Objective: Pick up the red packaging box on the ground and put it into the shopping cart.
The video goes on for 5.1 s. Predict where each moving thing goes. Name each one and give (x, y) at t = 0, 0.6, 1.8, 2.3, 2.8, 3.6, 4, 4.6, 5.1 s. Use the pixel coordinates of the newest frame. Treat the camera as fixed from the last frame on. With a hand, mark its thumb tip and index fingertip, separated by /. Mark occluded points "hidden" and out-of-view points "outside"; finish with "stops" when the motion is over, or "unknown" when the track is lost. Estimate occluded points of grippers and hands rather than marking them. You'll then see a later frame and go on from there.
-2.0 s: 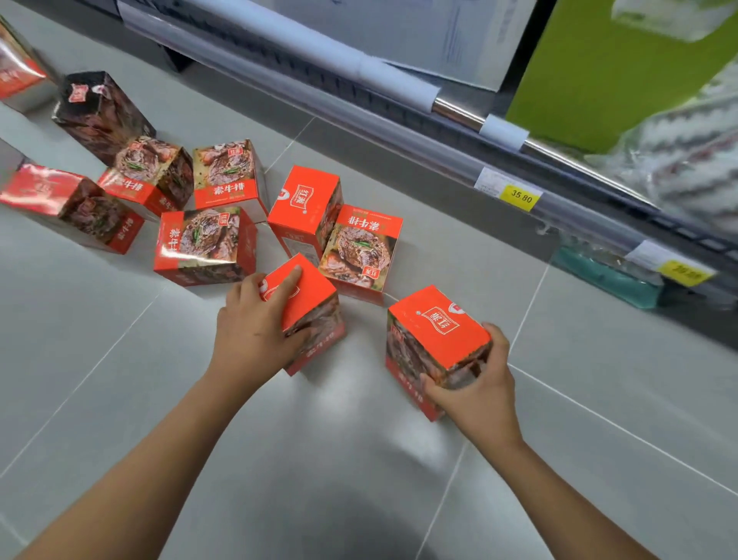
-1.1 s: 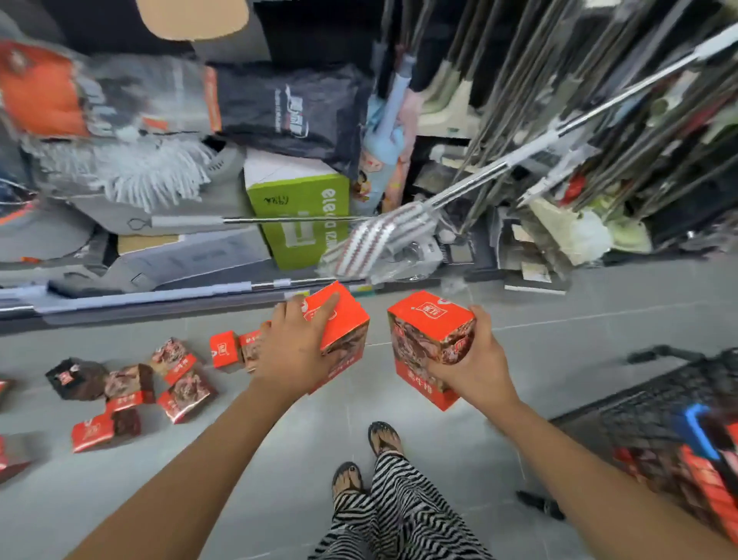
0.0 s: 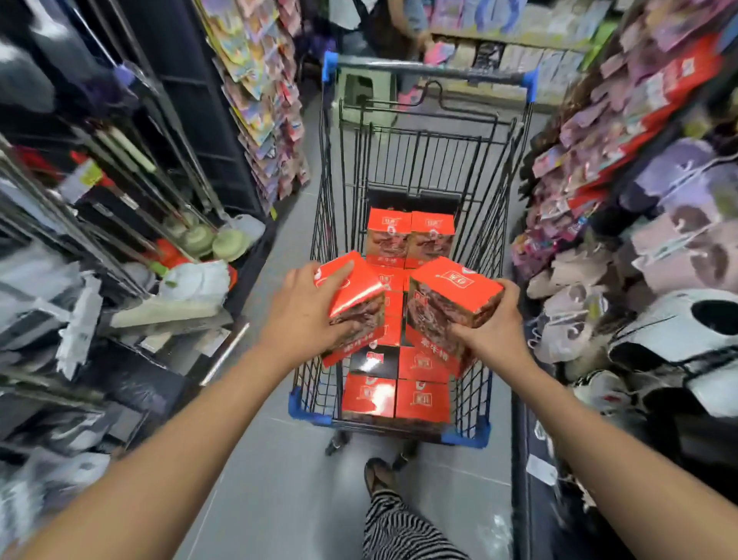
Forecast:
red packaging box: (352, 306) (385, 265) (387, 256) stops
red packaging box: (451, 312) (437, 274) (433, 262) stops
left hand: (360, 321)/(347, 255) (382, 276)/(390, 239) (391, 238)/(373, 223) (385, 240)/(370, 222) (364, 220)/(342, 204) outside outside outside outside
right hand: (449, 325)/(488, 283) (436, 284)/(455, 251) (433, 242)/(448, 234) (432, 241)/(449, 232) (415, 223)/(431, 214) (106, 466)/(99, 433) outside outside outside

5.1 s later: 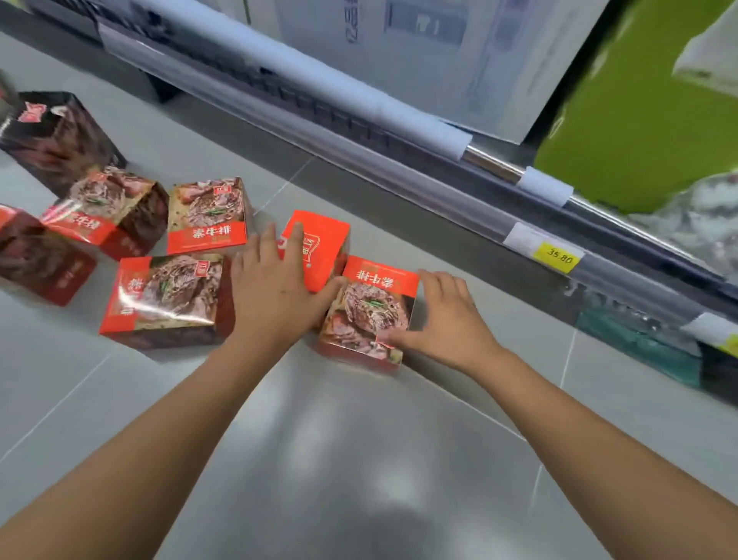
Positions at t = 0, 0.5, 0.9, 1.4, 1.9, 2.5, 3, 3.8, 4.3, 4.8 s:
red packaging box: (315, 254) (316, 267) (322, 293) (328, 303) (330, 297) (441, 72) hidden hidden hidden hidden
red packaging box: (370, 312) (366, 323) (424, 310) (405, 326) (402, 327) (639, 282) hidden hidden hidden hidden
left hand: (343, 275)/(292, 226) (334, 280)/(291, 228) (333, 308)/(301, 246) (352, 326)/(336, 242) (343, 316)/(344, 243) (530, 76)/outside unknown
right hand: (378, 335)/(415, 270) (366, 362)/(390, 273) (443, 303)/(417, 316) (420, 356)/(477, 260) (405, 359)/(405, 281) (653, 284)/(694, 174) unknown

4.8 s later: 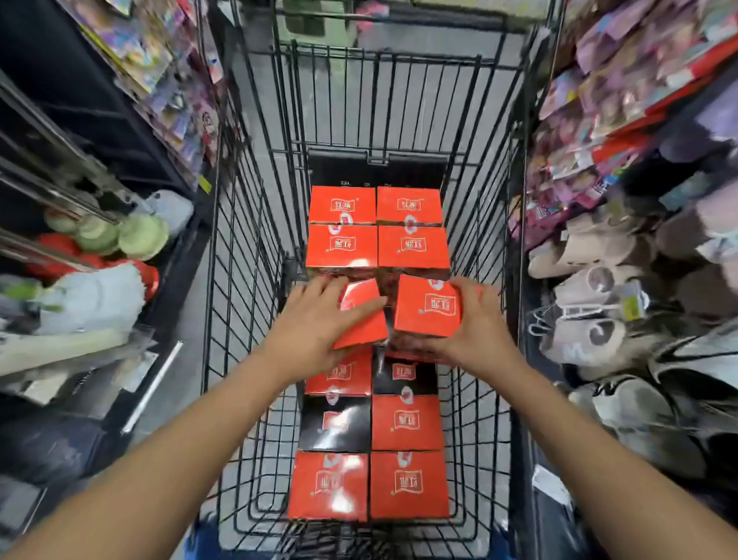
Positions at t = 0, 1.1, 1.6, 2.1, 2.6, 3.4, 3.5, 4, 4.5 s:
red packaging box: (355, 315) (343, 301) (342, 307) (342, 307) hidden hidden hidden hidden hidden
red packaging box: (427, 314) (414, 301) (411, 309) (411, 309) hidden hidden hidden hidden hidden
left hand: (355, 346)/(384, 288) (349, 282)/(310, 247) (293, 276)/(246, 245) outside outside outside outside outside outside
right hand: (409, 345)/(445, 278) (405, 292)/(438, 256) (367, 283)/(402, 239) outside outside outside outside outside outside

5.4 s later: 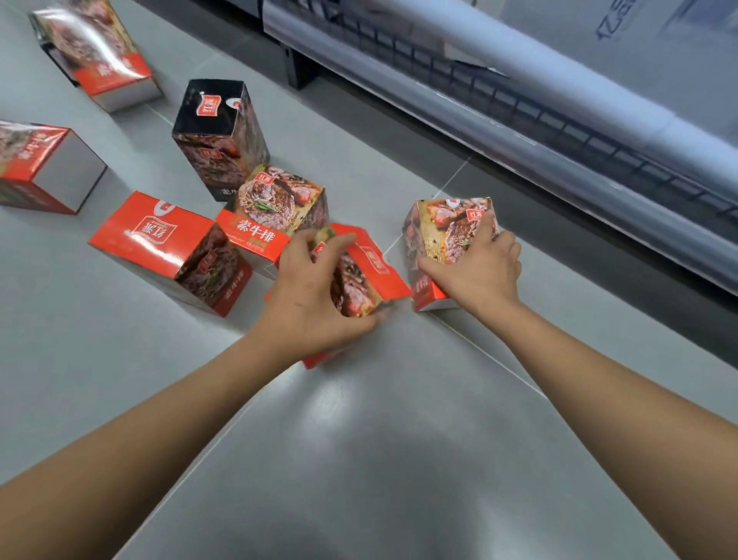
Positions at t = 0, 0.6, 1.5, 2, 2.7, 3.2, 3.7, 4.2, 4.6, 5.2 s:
red packaging box: (344, 289) (346, 293) (345, 265) hidden hidden hidden hidden hidden hidden hidden
red packaging box: (450, 248) (446, 251) (447, 285) hidden hidden hidden hidden hidden hidden hidden
left hand: (386, 313)/(351, 233) (356, 347)/(359, 227) (363, 307)/(358, 211) unknown
right hand: (417, 256)/(490, 210) (408, 295)/(499, 225) (437, 302)/(480, 245) unknown

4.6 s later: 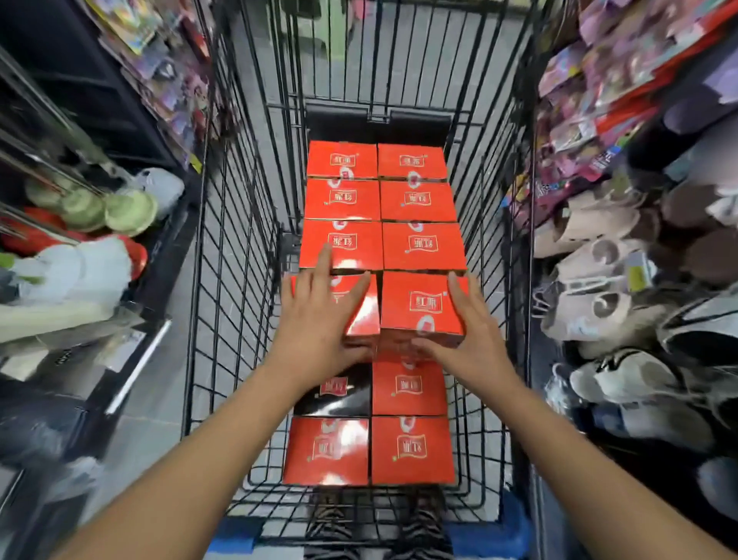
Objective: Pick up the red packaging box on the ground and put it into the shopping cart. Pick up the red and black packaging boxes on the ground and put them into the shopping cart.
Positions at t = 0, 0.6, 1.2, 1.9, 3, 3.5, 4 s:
red packaging box: (343, 312) (338, 312) (340, 311) (345, 291) stops
red packaging box: (422, 313) (425, 311) (424, 309) (427, 295) stops
left hand: (378, 348)/(365, 266) (331, 267)/(319, 252) (330, 264)/(310, 254) outside/(32, 539) unknown
right hand: (408, 341)/(451, 265) (435, 274)/(448, 251) (432, 268)/(448, 254) (218, 496)/(260, 398) unknown

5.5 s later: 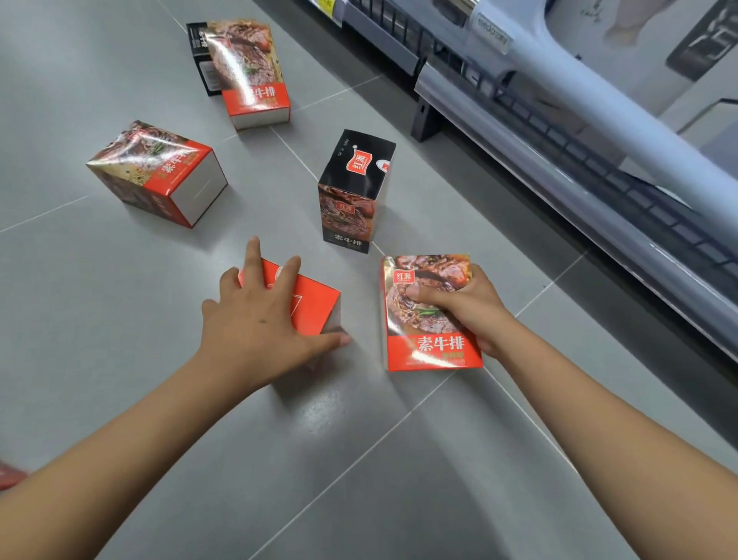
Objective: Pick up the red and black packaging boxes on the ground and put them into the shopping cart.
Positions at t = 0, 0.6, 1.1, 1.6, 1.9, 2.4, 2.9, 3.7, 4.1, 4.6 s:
red packaging box: (297, 307) (277, 303) hidden hidden hidden hidden hidden hidden hidden hidden
red packaging box: (430, 312) (469, 300) hidden hidden hidden hidden hidden hidden hidden hidden
left hand: (351, 331)/(297, 254) (319, 330)/(267, 271) unknown
right hand: (403, 297)/(435, 274) (435, 262)/(501, 220) unknown

